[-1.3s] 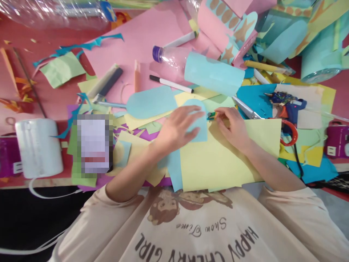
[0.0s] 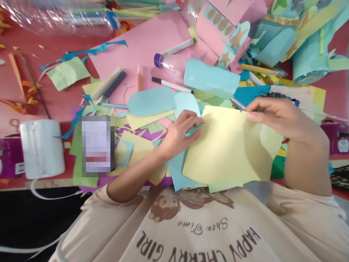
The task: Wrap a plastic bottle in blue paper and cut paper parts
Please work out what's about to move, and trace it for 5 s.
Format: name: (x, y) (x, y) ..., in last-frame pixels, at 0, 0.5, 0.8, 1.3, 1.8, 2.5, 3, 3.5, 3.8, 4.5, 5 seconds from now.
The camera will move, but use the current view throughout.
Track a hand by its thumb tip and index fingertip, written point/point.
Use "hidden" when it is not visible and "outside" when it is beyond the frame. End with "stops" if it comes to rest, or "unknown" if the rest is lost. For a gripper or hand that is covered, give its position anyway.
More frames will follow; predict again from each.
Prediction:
large pale yellow paper sheet: (232, 146) (233, 148) (217, 143) (209, 142) (208, 152) (205, 151) (206, 150) (206, 150) (206, 150) (206, 149) (206, 153)
left hand: (200, 130)/(204, 124) (204, 139)/(213, 114) (202, 137)/(211, 114) (203, 133)/(205, 120) (196, 116)/(200, 119) (188, 111)/(178, 124) (187, 113)/(173, 124) (187, 112)/(173, 125) (187, 112)/(172, 125) (189, 113)/(178, 125) (192, 117)/(183, 128)
right hand: (245, 115)/(247, 121) (231, 104)/(231, 109) (207, 100)/(210, 106) (211, 115)/(210, 98) (205, 122)/(206, 118) (210, 122)/(208, 117) (211, 121)/(207, 117) (211, 120)/(206, 118) (210, 120)/(206, 119) (211, 119)/(211, 120) (212, 122)/(206, 116)

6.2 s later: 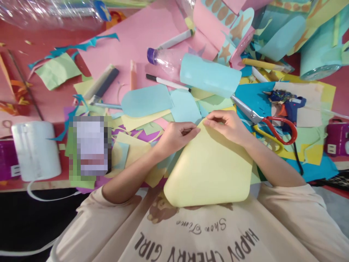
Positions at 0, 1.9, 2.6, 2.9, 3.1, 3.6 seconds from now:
large pale yellow paper sheet: (212, 165) (269, 55) (218, 73) (224, 76) (235, 77) (222, 89)
left hand: (198, 129)/(188, 138) (184, 115)/(189, 93) (186, 114)/(186, 101) (187, 113)/(175, 89) (195, 122)/(184, 89) (182, 123)/(196, 116)
right hand: (201, 122)/(206, 129) (249, 117)/(242, 115) (221, 109)/(222, 93) (218, 118)/(213, 107) (224, 135)/(211, 104) (196, 173)/(182, 126)

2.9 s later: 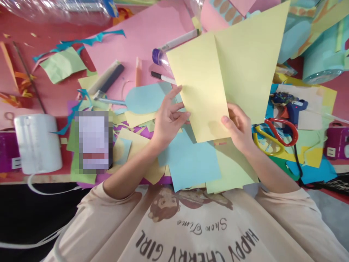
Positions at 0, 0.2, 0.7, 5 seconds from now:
large pale yellow paper sheet: (229, 76) (240, 77) (227, 88) (184, 57)
scissors with red and yellow handles: (270, 132) (270, 132) (270, 132) (234, 150)
left hand: (191, 111)/(180, 87) (199, 120)/(188, 88) (187, 121)/(199, 115) (145, 92)/(163, 90)
right hand: (222, 118)/(217, 106) (228, 134)/(215, 104) (198, 171)/(186, 124) (236, 158)/(221, 151)

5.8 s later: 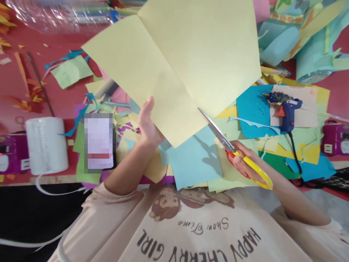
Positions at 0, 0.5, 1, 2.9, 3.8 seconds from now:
large pale yellow paper sheet: (180, 64) (184, 67) (185, 71) hidden (203, 85)
left hand: (151, 95)/(165, 91) (156, 98)/(171, 94) (160, 101)/(173, 100) unknown

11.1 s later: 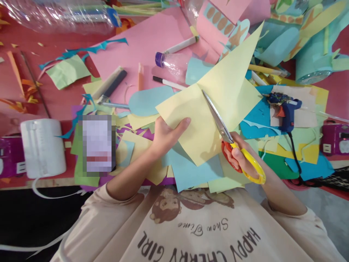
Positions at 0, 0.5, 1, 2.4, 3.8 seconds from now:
large pale yellow paper sheet: (214, 106) (215, 107) (216, 117) (217, 120) (226, 99)
scissors with red and yellow handles: hidden (235, 143) hidden (228, 153) hidden
left hand: (191, 118)/(188, 114) (157, 100)/(184, 101) (188, 123)/(193, 112) (187, 128)/(198, 112) (170, 125)/(159, 119)

